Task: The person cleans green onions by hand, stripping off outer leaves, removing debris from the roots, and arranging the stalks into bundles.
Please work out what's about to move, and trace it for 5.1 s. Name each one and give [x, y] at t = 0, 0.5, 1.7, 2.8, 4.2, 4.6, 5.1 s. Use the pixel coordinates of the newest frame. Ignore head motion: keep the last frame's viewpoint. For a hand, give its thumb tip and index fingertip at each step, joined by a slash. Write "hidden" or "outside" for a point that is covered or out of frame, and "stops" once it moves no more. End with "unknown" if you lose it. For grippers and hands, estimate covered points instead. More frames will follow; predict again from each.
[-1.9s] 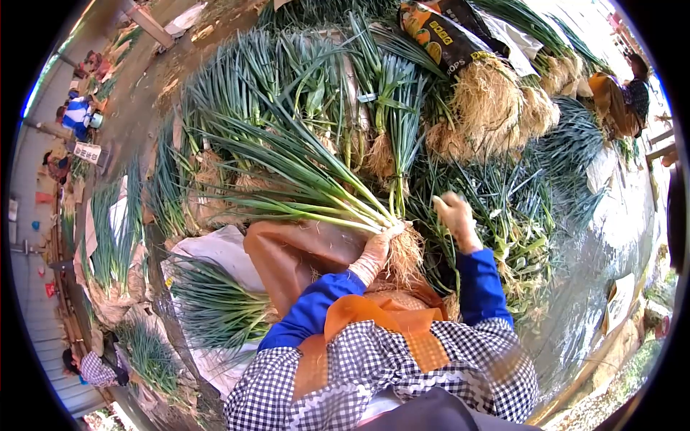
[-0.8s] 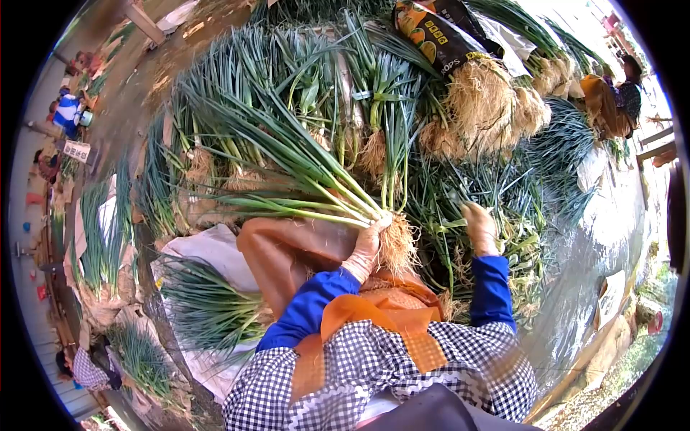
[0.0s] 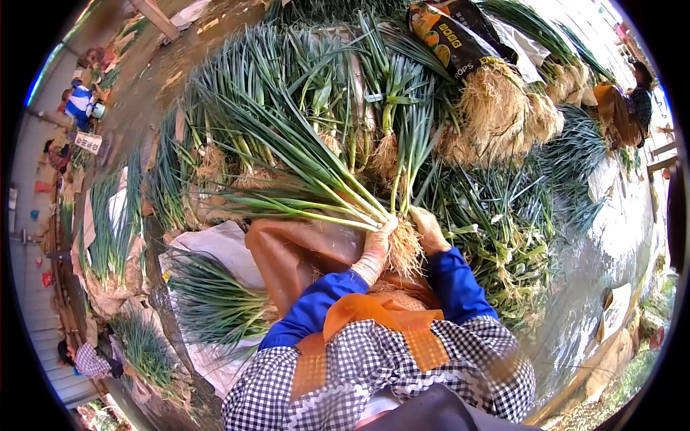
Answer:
right hand: [414, 209]/[410, 214] [414, 178]/[402, 180] [413, 173]/[405, 169] [492, 216]/[497, 210] [419, 236]/[413, 242] [408, 209]/[409, 206] [433, 212]/[429, 215]

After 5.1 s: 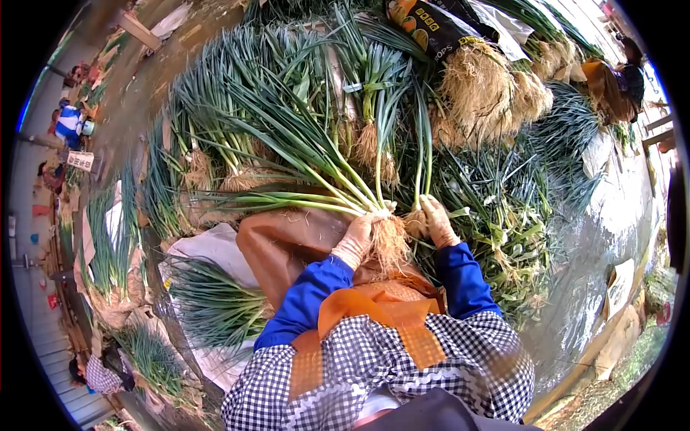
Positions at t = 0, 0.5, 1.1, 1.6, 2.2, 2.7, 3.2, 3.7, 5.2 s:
large bunch of green onions: [321, 172] [332, 177] [243, 162] [319, 181] [318, 178] [320, 177] [273, 175] [319, 184] [317, 180]
left hand: [386, 212]/[391, 204] [399, 220]/[403, 212] [310, 198]/[307, 163] [386, 214]/[387, 210] [392, 221]/[390, 212] [382, 215]/[384, 206] [304, 217]/[307, 175] [386, 220]/[389, 213] [378, 216]/[380, 209]
right hand: [421, 197]/[417, 202] [416, 209]/[414, 211] [378, 142]/[386, 141] [412, 197]/[411, 198] [381, 170]/[385, 168] [472, 204]/[479, 208] [378, 139]/[393, 140] [400, 195]/[390, 197] [435, 236]/[446, 234]

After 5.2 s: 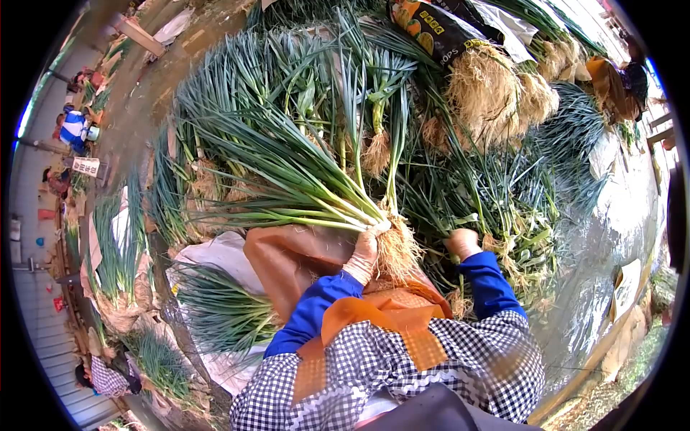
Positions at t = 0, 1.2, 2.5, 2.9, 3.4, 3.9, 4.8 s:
large bunch of green onions: [323, 189] [327, 189] [328, 192] [326, 190] [326, 191] [329, 187] [306, 190]
left hand: [385, 224]/[387, 217] [389, 230]/[390, 217] [389, 236]/[393, 220] [386, 229]/[391, 216] [383, 229]/[386, 219] [386, 227]/[390, 217] [319, 238]/[339, 222]
right hand: [442, 242]/[453, 240] [399, 177]/[393, 186] [402, 163]/[400, 168] [431, 230]/[431, 237] [446, 193]/[417, 189] [452, 260]/[459, 254] [404, 237]/[402, 249]

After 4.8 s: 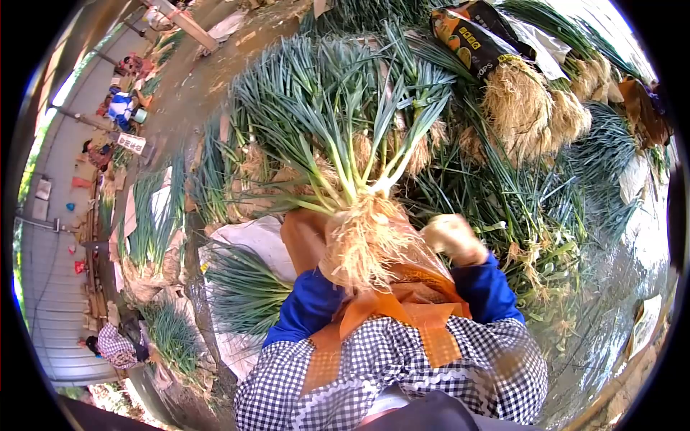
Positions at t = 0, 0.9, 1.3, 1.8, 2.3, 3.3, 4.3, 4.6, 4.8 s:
large bunch of green onions: [347, 172] [350, 186] [350, 184] [221, 162] [106, 269] [278, 315] hidden hidden hidden
left hand: [353, 217]/[373, 205] [357, 228]/[376, 201] [360, 221]/[378, 201] [213, 190]/[227, 156] [120, 278]/[117, 256] [306, 336]/[306, 333] [356, 195]/[358, 184] [356, 179]/[353, 171] [351, 169]/[365, 163]
right hand: [431, 226]/[429, 239] [386, 219]/[383, 208] [448, 241]/[446, 241] [388, 257]/[391, 269] [409, 198]/[413, 210] [442, 197]/[448, 191] [351, 125]/[360, 119] [346, 121]/[353, 121] [365, 173]/[364, 176]

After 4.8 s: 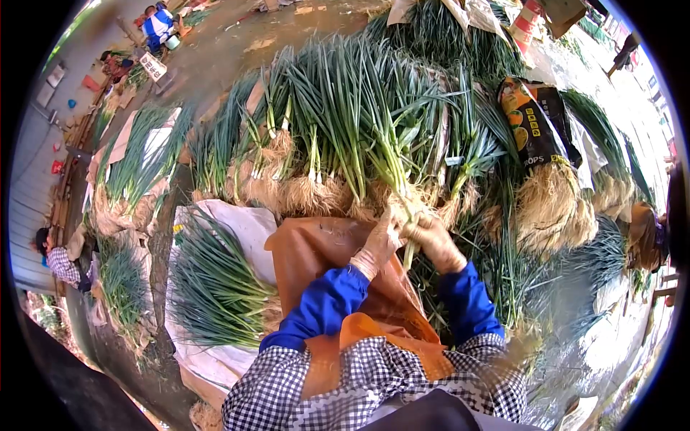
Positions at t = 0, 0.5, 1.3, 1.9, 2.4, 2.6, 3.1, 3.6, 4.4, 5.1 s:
small bunch of green onions: [390, 164] [387, 152] [390, 192] [377, 182] [366, 183] [366, 183] [369, 186] [314, 178] [353, 199] [363, 196]
left hand: [386, 209]/[399, 205] [376, 225]/[371, 204] [405, 258]/[407, 251] [381, 237]/[389, 242] [374, 239]/[379, 235] [364, 237]/[370, 238] [369, 240]/[377, 237] [334, 224]/[346, 219] [393, 253]/[392, 242] [387, 249]/[390, 242]
right hand: [408, 226]/[403, 227] [395, 178]/[411, 178] [468, 262]/[475, 264] [387, 197]/[379, 196] [392, 219]/[388, 227] [393, 217]/[390, 224] [382, 214]/[384, 216] [398, 208]/[386, 210] [388, 219]/[401, 219] [414, 258]/[422, 239]

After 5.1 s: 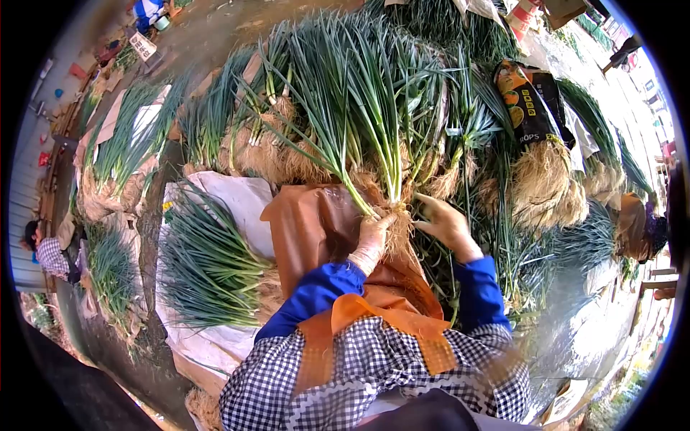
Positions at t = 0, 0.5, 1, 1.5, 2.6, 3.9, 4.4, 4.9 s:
small bunch of green onions: [367, 162] [367, 164] [365, 158] [360, 158] [356, 163] [304, 153] [319, 165] [321, 164]
left hand: [392, 213]/[394, 206] [377, 210]/[383, 204] [374, 213]/[380, 211] [379, 215]/[386, 212] [373, 207]/[385, 203] [333, 197]/[341, 182] [351, 214]/[365, 203] [349, 211]/[357, 199]
right hand: [421, 221]/[428, 202] [418, 251]/[412, 248] [401, 186]/[398, 187] [393, 192]/[401, 200] [457, 243]/[463, 245] [349, 149]/[361, 150] [423, 198]/[434, 198] [404, 217]/[402, 221]

